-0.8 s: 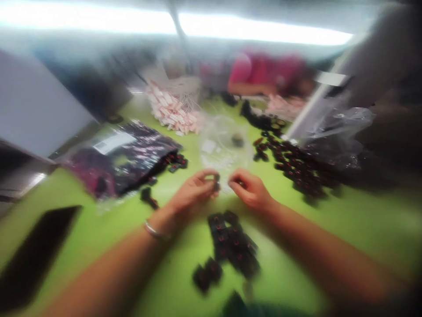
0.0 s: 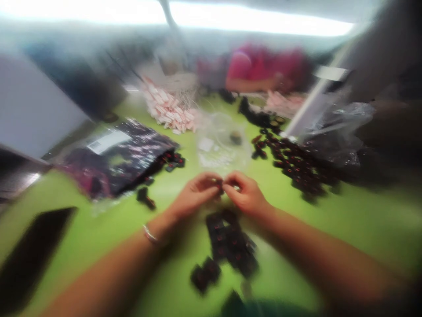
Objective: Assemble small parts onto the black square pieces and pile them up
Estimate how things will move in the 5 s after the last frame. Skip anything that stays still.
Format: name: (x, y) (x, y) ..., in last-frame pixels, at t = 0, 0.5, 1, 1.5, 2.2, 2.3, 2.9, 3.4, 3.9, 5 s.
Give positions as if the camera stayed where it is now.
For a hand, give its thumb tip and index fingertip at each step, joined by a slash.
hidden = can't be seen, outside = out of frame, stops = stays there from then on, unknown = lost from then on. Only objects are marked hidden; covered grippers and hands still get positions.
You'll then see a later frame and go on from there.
black square piece: (221, 186) (220, 186) (222, 186) (222, 187) (221, 186) (221, 186) (222, 187) (223, 187) (224, 188) (213, 217)
black square piece: (150, 204) (150, 204) (150, 204) (150, 204) (150, 204) (150, 204) (150, 204) (150, 204) (150, 204) (199, 194)
left hand: (220, 189)/(221, 181) (219, 186)/(219, 176) (224, 189)/(222, 181) (222, 189)/(221, 180) (221, 188)/(220, 179) (221, 189)/(219, 180) (221, 190)/(220, 181) (223, 191)/(221, 182) (222, 193)/(221, 183) (198, 201)/(208, 198)
right hand: (224, 187)/(226, 188) (223, 180)/(225, 188) (224, 187)/(229, 189) (223, 183)/(228, 188) (222, 184)/(227, 189) (222, 186)/(227, 190) (225, 187)/(228, 191) (226, 187)/(230, 191) (226, 188)/(230, 192) (228, 193)/(229, 197)

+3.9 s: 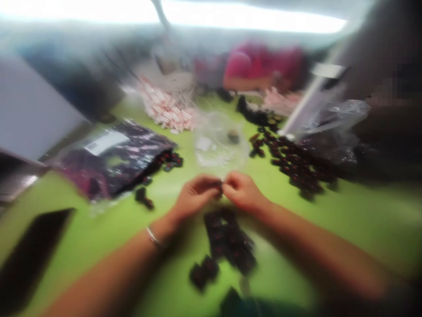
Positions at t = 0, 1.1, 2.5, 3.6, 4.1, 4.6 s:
black square piece: (221, 187) (211, 216) stops
black square piece: (148, 204) (196, 194) (205, 179) (208, 179) (217, 186) (216, 187)
left hand: (220, 192)/(219, 182) (195, 201)/(205, 197) (204, 178)/(207, 170) (207, 179)/(210, 173) (218, 187)/(221, 182) (219, 187)/(220, 182)
right hand: (223, 187)/(227, 190) (226, 192)/(227, 196) (230, 181)/(228, 184) (230, 187)/(231, 190) (224, 186)/(225, 191) (223, 189)/(224, 194)

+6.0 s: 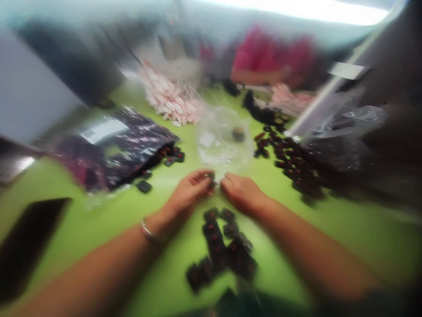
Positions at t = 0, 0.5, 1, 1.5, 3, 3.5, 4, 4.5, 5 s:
black square piece: (211, 179) (220, 186) (220, 186) (219, 187) (221, 185) (223, 187) (224, 187) (222, 186) (220, 184)
left hand: (213, 180)/(213, 173) (220, 187)/(222, 180) (220, 191)/(221, 182) (219, 191)/(221, 183) (221, 189)/(221, 181) (224, 191)/(224, 182) (225, 193)/(225, 185) (223, 190)/(222, 183) (223, 185)/(223, 178)
right hand: (226, 186)/(226, 190) (226, 187)/(227, 192) (226, 188)/(227, 193) (221, 187)/(226, 191) (223, 185)/(228, 190) (225, 187)/(229, 190) (225, 189)/(229, 191) (224, 188)/(228, 191) (231, 173)/(233, 181)

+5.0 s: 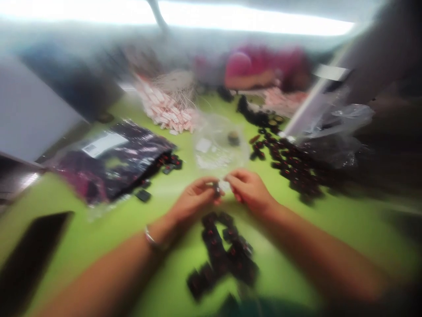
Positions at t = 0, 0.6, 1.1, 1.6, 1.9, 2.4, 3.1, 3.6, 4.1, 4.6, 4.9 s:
black square piece: (217, 189) (221, 192) (216, 216) stops
black square piece: hidden hidden (177, 165) (177, 165) (176, 176) (185, 177) (208, 190) (212, 190) (213, 194) stops
left hand: (218, 190)/(219, 183) (220, 195)/(221, 186) (215, 198)/(217, 197) unknown
right hand: (226, 178)/(229, 186) (224, 191)/(226, 194) (238, 171)/(237, 173) (240, 189)/(238, 192) (236, 189)/(236, 194) (233, 184)/(231, 188) (214, 206)/(214, 209) (221, 189)/(222, 191) (218, 194)/(218, 196) (219, 195)/(219, 198) (220, 195)/(222, 196)

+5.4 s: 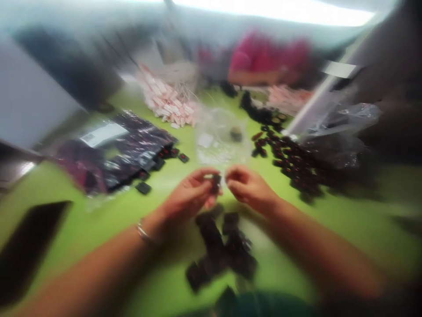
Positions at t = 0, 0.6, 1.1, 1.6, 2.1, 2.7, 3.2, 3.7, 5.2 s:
black square piece: (216, 180) (204, 170) (212, 178) (217, 183) (216, 183) (214, 179) (219, 184) stops
left hand: (213, 183)/(217, 175) (207, 171)/(207, 164) (213, 179)/(216, 171) (218, 185)/(217, 177) (217, 184)/(216, 176) (215, 180)/(211, 171) (217, 186)/(217, 178) (221, 189)/(219, 182) (223, 187)/(218, 180)
right hand: (226, 182)/(228, 179) (221, 187)/(222, 190) (226, 185)/(224, 188) (225, 185)/(222, 187) (224, 184)/(220, 185) (223, 189)/(214, 176) (221, 183)/(224, 187) (221, 188)/(227, 191) (222, 184)/(228, 189)

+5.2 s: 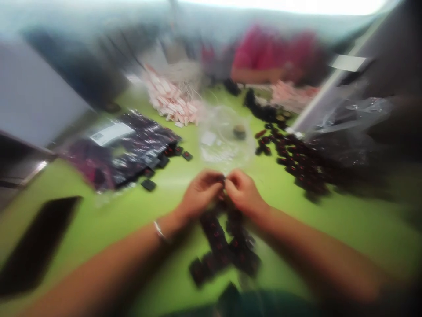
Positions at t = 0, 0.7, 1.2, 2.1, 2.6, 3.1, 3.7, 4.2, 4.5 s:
black square piece: (224, 183) (225, 182) (223, 182) (199, 225) stops
black square piece: (187, 156) (187, 156) (187, 156) (190, 164) (199, 169) (210, 175) (220, 184) stops
left hand: (226, 184)/(221, 178) (224, 185)/(222, 178) (224, 188)/(224, 179) (189, 168)/(193, 160) (206, 169)/(204, 159) (212, 175)/(214, 167) (220, 186)/(224, 177) (220, 187)/(222, 179) (219, 186)/(219, 178)
right hand: (225, 181)/(231, 186) (226, 181)/(230, 186) (222, 179)/(230, 187) (239, 175)/(237, 178) (233, 191)/(231, 196) (231, 190)/(230, 193) (230, 184)/(228, 188) (229, 185)/(226, 190) (228, 187)/(223, 188)

